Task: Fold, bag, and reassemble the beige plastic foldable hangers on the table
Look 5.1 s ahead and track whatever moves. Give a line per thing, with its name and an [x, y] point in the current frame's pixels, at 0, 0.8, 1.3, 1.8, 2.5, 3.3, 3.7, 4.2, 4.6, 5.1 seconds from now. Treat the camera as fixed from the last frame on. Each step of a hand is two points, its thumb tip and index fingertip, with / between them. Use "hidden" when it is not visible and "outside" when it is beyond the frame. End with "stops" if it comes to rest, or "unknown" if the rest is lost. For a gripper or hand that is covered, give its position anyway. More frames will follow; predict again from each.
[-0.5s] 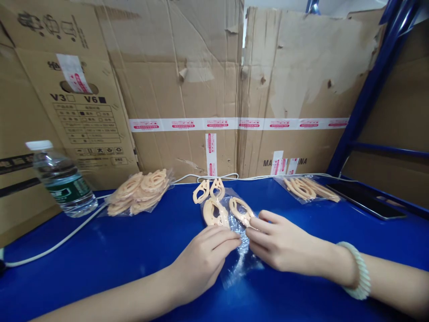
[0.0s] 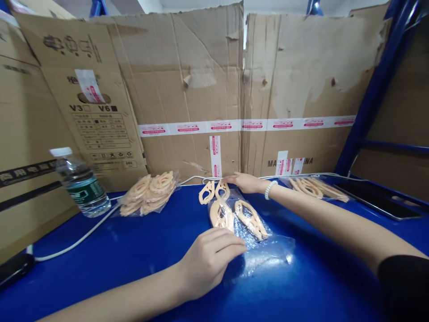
beige folding hanger: [223, 190] [238, 191] [255, 194] [285, 219] [248, 218] stops
beige folding hanger: [206, 192] [206, 192] [206, 192] [206, 192] [206, 192] [205, 192] [208, 180] [267, 273] [224, 218] [221, 217]
clear plastic hanger bag: [248, 234] [248, 237] [248, 237] [247, 239] [238, 235] [244, 238] [243, 239] [241, 234] [235, 226] [243, 237]
left hand: [231, 249]/[250, 253] [229, 245]/[241, 245] [229, 246]/[241, 247] [227, 243]/[241, 244] [227, 242]/[243, 238] [226, 246]/[237, 253] [224, 242]/[235, 250] [226, 236]/[233, 244] [223, 234]/[231, 240] [222, 245]/[232, 254]
right hand: [237, 185]/[221, 185] [253, 190]/[247, 190] [271, 190]/[270, 190] [326, 220]/[321, 218] [264, 241]/[258, 242] [202, 194]/[200, 188] [217, 176]/[211, 177] [319, 299]/[290, 291] [240, 257]/[230, 244] [286, 246]/[262, 231]

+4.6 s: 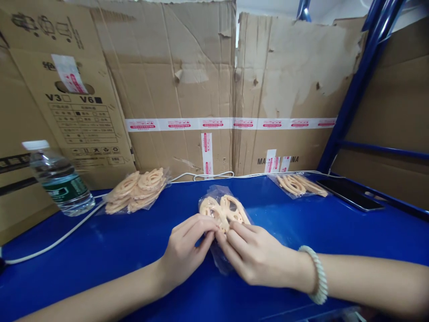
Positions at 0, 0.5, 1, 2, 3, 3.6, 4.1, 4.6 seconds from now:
beige folding hanger: [234, 210] [234, 210] [234, 220] [232, 216] [229, 210] [187, 179] hidden hidden
beige folding hanger: [213, 213] [210, 212] [210, 218] [212, 214] [208, 207] [167, 182] hidden hidden
clear plastic hanger bag: [224, 220] [231, 230] [224, 225] [225, 215] [219, 209] [177, 178] [142, 172] [139, 173]
left hand: [212, 228]/[219, 234] [211, 239]/[221, 247] [209, 245]/[218, 251] [212, 219]/[213, 219] [213, 218]/[206, 207] [166, 185]/[166, 185] [129, 170]/[129, 170] unknown
right hand: [228, 249]/[219, 238] [271, 237]/[249, 224] [257, 236]/[256, 242] [239, 219]/[246, 216] [236, 220]/[239, 212] [190, 172]/[191, 173] [156, 159]/[159, 161] [161, 168]/[163, 169]

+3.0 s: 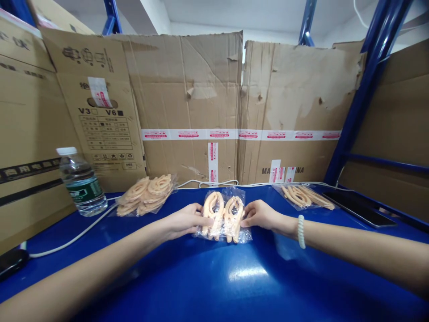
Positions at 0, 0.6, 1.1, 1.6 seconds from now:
beige folding hanger: [233, 217] [194, 185] hidden hidden
beige folding hanger: [212, 214] [175, 188] hidden hidden
clear plastic hanger bag: [223, 216] [185, 184] [152, 177] [150, 178]
left hand: [217, 224]/[210, 213] [175, 191]/[174, 190] [141, 175]/[140, 175] unknown
right hand: [240, 228]/[243, 220] [197, 179]/[198, 180] [165, 166]/[167, 168] [170, 174]/[172, 175]

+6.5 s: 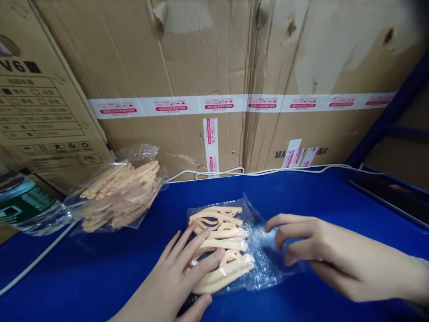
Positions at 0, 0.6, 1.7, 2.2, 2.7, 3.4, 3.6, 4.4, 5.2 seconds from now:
clear plastic hanger bag: [235, 246] [235, 244] [233, 244] [238, 251] [239, 253] [240, 255] [240, 253] [244, 248] [246, 249]
beige folding hanger: [216, 219] [216, 219] [216, 219] [216, 219] [220, 225] [222, 229] [223, 228] [289, 183] [257, 188]
left hand: [198, 285]/[223, 254] [196, 284]/[218, 250] [196, 285]/[219, 259] [192, 287]/[218, 267] [192, 295]/[221, 275] [193, 292]/[224, 280] [194, 291]/[223, 277] [191, 292]/[219, 275] [193, 288]/[220, 273]
right hand: [301, 253]/[291, 276] [283, 238]/[248, 230] [273, 239]/[268, 217] [271, 261]/[262, 248] [251, 243]/[234, 218] [245, 242]/[227, 226] [245, 235]/[229, 224] [310, 179]/[297, 173] [281, 254]/[271, 259]

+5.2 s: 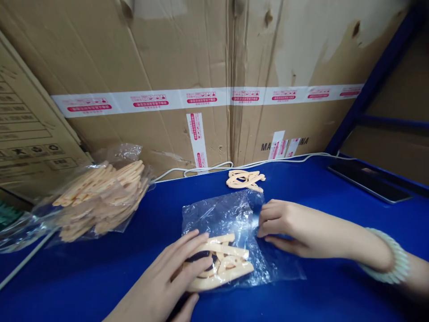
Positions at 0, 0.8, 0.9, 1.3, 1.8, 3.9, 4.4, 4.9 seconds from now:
clear plastic hanger bag: [235, 240] [229, 246] [231, 248] [229, 249] [232, 250] [95, 163] [94, 178] [67, 179]
beige folding hanger: [219, 267] [217, 266] [216, 263] [208, 258] [213, 268] [240, 210] [213, 205] [214, 206]
beige folding hanger: [216, 250] [215, 252] [216, 251] [208, 247] [214, 255] [250, 193] [218, 189] [217, 189]
left hand: [184, 283]/[209, 266] [189, 277]/[199, 271] [190, 285]/[202, 268] [181, 244]/[183, 226] [183, 247]/[183, 228] [5, 159]/outside [135, 237]/[162, 220] [47, 197]/[61, 178]
right hand: [267, 240]/[258, 247] [244, 305]/[219, 236] [241, 283]/[218, 235] [235, 263]/[208, 240] [241, 267]/[206, 256] [262, 198]/[248, 186] [232, 190]/[219, 182] [235, 195]/[224, 189]

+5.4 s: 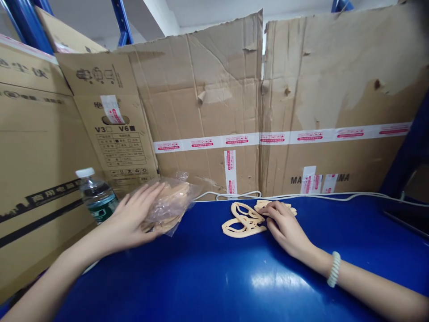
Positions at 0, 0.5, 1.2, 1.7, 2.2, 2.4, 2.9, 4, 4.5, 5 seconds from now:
clear plastic hanger bag: [164, 197] [159, 197] [151, 202] [153, 189] [158, 192] [152, 193] [143, 208] stops
beige folding hanger: [243, 229] [243, 229] [243, 229] [243, 229] [243, 229] [243, 229] [246, 228] [262, 245] [251, 252] [241, 244]
left hand: [160, 223]/[163, 185] [164, 215]/[175, 193] [151, 219]/[157, 190] [175, 203]/[174, 184] [180, 202]/[175, 185] [182, 200]/[162, 172] [248, 244]/[253, 216] [269, 257]/[259, 235] [251, 246]/[253, 262] [225, 225]/[225, 234]
right hand: [270, 219]/[258, 214] [268, 218]/[259, 217] [265, 219]/[258, 219] [264, 221]/[257, 220] [264, 218]/[258, 217] [274, 204]/[267, 203] [272, 216]/[263, 206] [267, 227]/[265, 244] [269, 235]/[265, 250] [270, 228]/[273, 235]

